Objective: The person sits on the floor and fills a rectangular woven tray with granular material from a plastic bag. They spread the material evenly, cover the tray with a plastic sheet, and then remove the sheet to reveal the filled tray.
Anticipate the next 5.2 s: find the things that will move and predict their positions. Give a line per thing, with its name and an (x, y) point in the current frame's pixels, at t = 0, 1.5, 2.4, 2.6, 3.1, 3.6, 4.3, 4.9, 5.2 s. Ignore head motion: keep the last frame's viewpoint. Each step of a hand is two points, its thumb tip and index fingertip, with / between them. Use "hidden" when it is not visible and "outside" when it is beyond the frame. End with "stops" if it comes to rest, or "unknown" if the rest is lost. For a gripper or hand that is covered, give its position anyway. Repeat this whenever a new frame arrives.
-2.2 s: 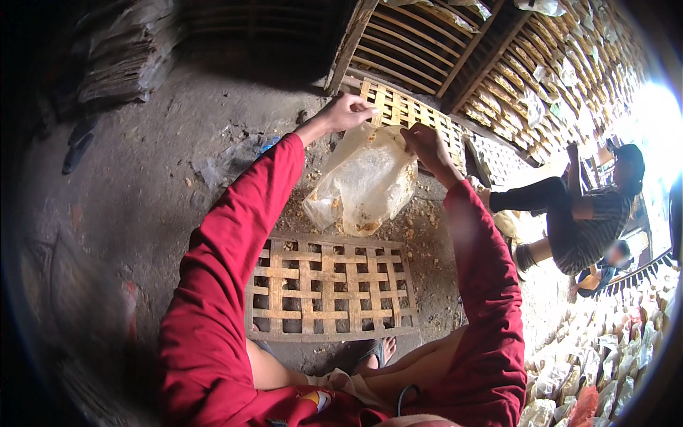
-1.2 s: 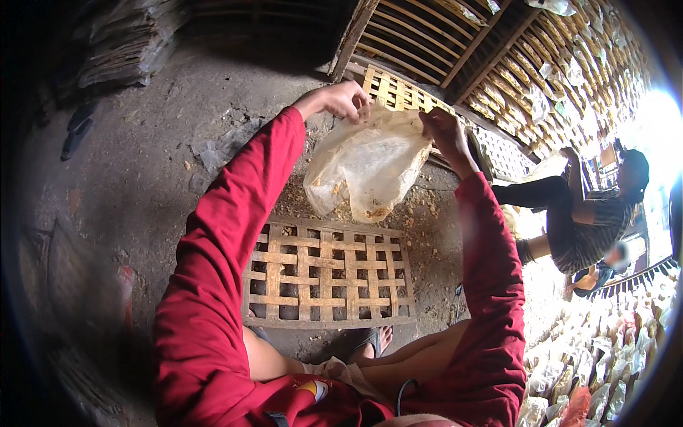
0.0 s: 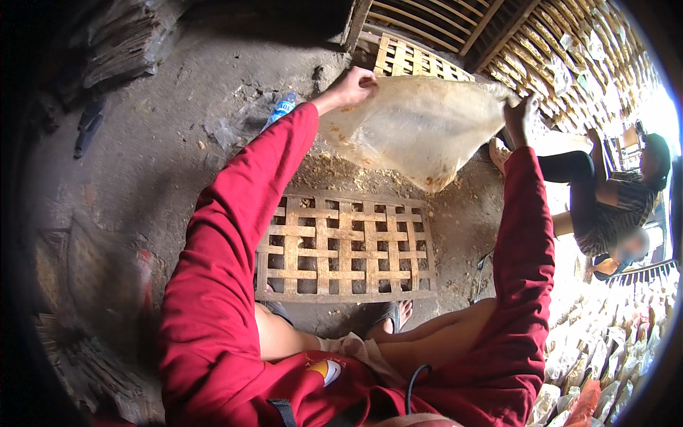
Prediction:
translucent plastic sheet: (414, 128) (378, 138) (367, 122) (377, 122) (381, 112) (399, 122) (385, 134) (403, 134) (413, 134)
left hand: (383, 91)/(377, 91) (381, 96)/(378, 91) (359, 118)/(357, 112) (366, 109)/(362, 107) (356, 112)/(354, 105) (356, 94)/(356, 89) (358, 111)/(358, 98) (369, 113)/(367, 101) (350, 118)/(348, 115)
right hand: (505, 94)/(524, 86) (392, 101)/(394, 90) (401, 85)/(402, 88) (404, 81)/(404, 84) (426, 73)/(424, 76) (450, 83)/(467, 62) (409, 84)/(407, 81) (430, 78)/(429, 73) (458, 76)/(456, 70)

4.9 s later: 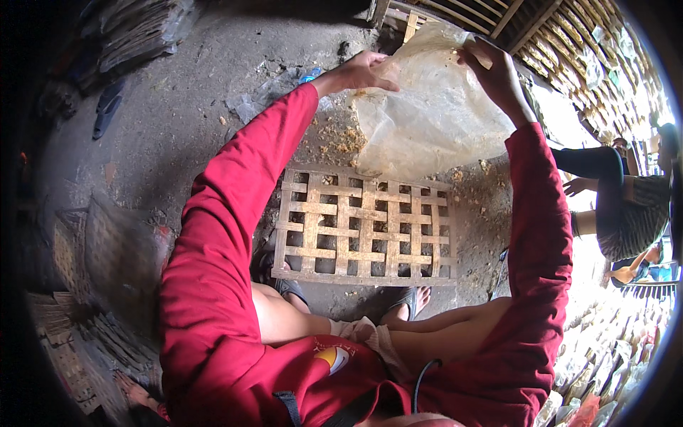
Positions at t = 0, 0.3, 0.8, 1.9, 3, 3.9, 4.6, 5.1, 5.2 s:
translucent plastic sheet: (429, 110) (439, 111) (442, 121) (444, 126) (465, 125) (402, 155) (388, 147) stops
left hand: (394, 87)/(392, 75) (374, 92)/(371, 88) (375, 94)/(373, 92) (387, 97)/(379, 95) (397, 92)/(395, 87) (408, 97)/(408, 91) (393, 96)/(391, 91) (393, 99)/(387, 94) (388, 96)/(383, 93)
right hand: (459, 52)/(457, 46) (488, 52)/(486, 46) (505, 63)/(502, 57) (515, 69)/(513, 62) (534, 60)/(534, 52) (412, 103)/(411, 87) (405, 95)/(404, 94) (412, 99)/(415, 100) (414, 99)/(418, 101)

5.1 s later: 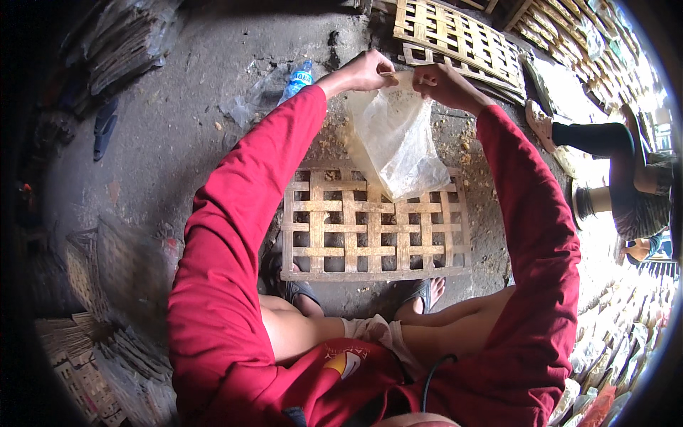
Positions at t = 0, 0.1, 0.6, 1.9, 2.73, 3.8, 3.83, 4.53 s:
translucent plastic sheet: (395, 137) (396, 138) (392, 127) (405, 124) (404, 123) (396, 136) (395, 135) (397, 123)
left hand: (395, 86)/(389, 82) (390, 84)/(384, 81) (382, 72)/(381, 68) (386, 78)/(381, 74) (380, 93)/(380, 91) (408, 76)/(410, 71) (412, 77)/(412, 72) (353, 93)/(355, 79)
right hand: (415, 85)/(417, 87) (417, 85)/(421, 87) (426, 93)/(425, 79) (435, 61)/(432, 59) (432, 62)/(431, 61) (419, 72)/(414, 59) (420, 72)/(416, 59) (440, 65)/(437, 58)

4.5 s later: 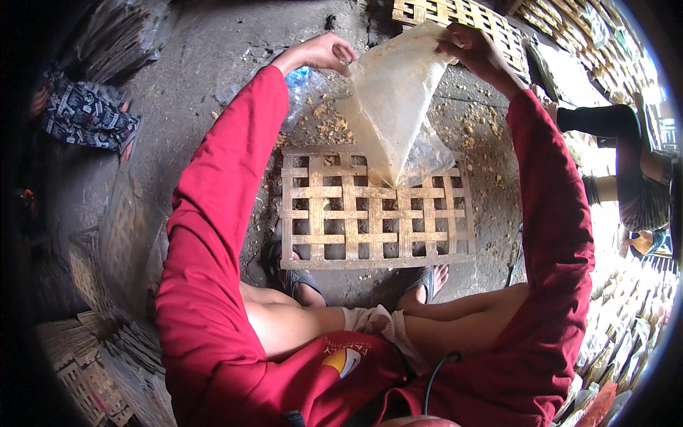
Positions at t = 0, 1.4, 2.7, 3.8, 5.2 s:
translucent plastic sheet: (397, 105) (381, 119) (387, 74) (411, 37) (394, 93)
left hand: (350, 75)/(352, 61) (395, 62)/(399, 59) (375, 27)/(372, 25) (321, 33)/(316, 32) (409, 54)/(412, 51)
right hand: (440, 44)/(437, 38) (401, 70)/(400, 54) (458, 25)/(460, 17) (509, 43)/(517, 39) (426, 47)/(426, 42)

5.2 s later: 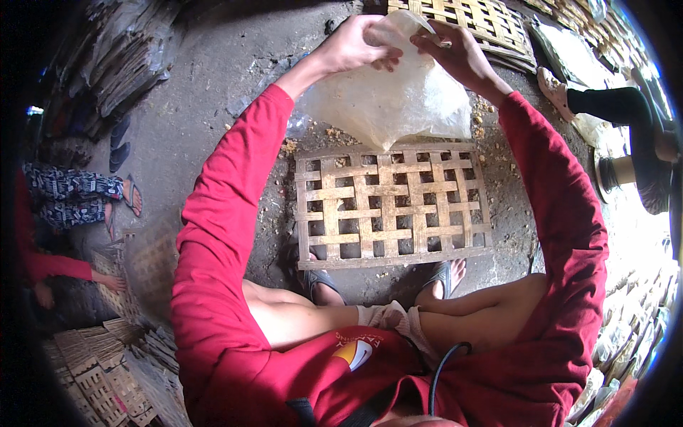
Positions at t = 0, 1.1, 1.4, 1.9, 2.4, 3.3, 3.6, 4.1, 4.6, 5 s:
translucent plastic sheet: (390, 91) (404, 73) (399, 81) (395, 76) (428, 81) (396, 182) (389, 188) (390, 209) (390, 206) (395, 207)
left hand: (398, 51)/(401, 47) (347, 87)/(351, 81) (356, 81)/(360, 76) (323, 57)/(324, 57) (465, 150)/(446, 149) (300, 193)/(287, 187) (291, 216)/(286, 214) (299, 266)/(295, 264) (330, 207)/(324, 195) (368, 188)/(371, 181)
right hand: (415, 41)/(415, 36) (471, 16)/(467, 6) (485, 11)/(465, 8) (472, 22)/outside (529, 68)/(525, 59) (484, 200)/(482, 199) (478, 200)/(478, 193) (484, 210)/(488, 194) (445, 199)/(450, 182) (465, 237)/(471, 222)

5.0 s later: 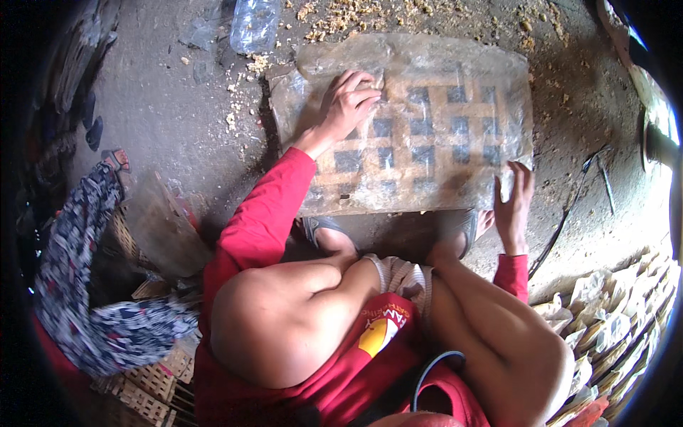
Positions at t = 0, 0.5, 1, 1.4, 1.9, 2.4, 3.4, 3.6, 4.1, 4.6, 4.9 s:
left hand: (374, 104)/(377, 93) (365, 114)/(367, 98) (363, 137)/(363, 115) (360, 145)/(359, 118) (354, 157)/(350, 124) (356, 157)/(353, 124) (385, 101)/(396, 77) (461, 144)/(466, 114) (473, 160)/(480, 131) (477, 160)/(483, 130) (458, 132)/(461, 100)
right hand: (500, 177)/(509, 162) (463, 169)/(467, 144) (460, 168)/(477, 140) (487, 151)/(506, 128) (448, 154)/(462, 123) (464, 162)/(469, 150) (470, 144)/(468, 140) (544, 154)/(545, 156) (495, 175)/(505, 151) (520, 181)/(539, 164) (479, 164)/(488, 139)

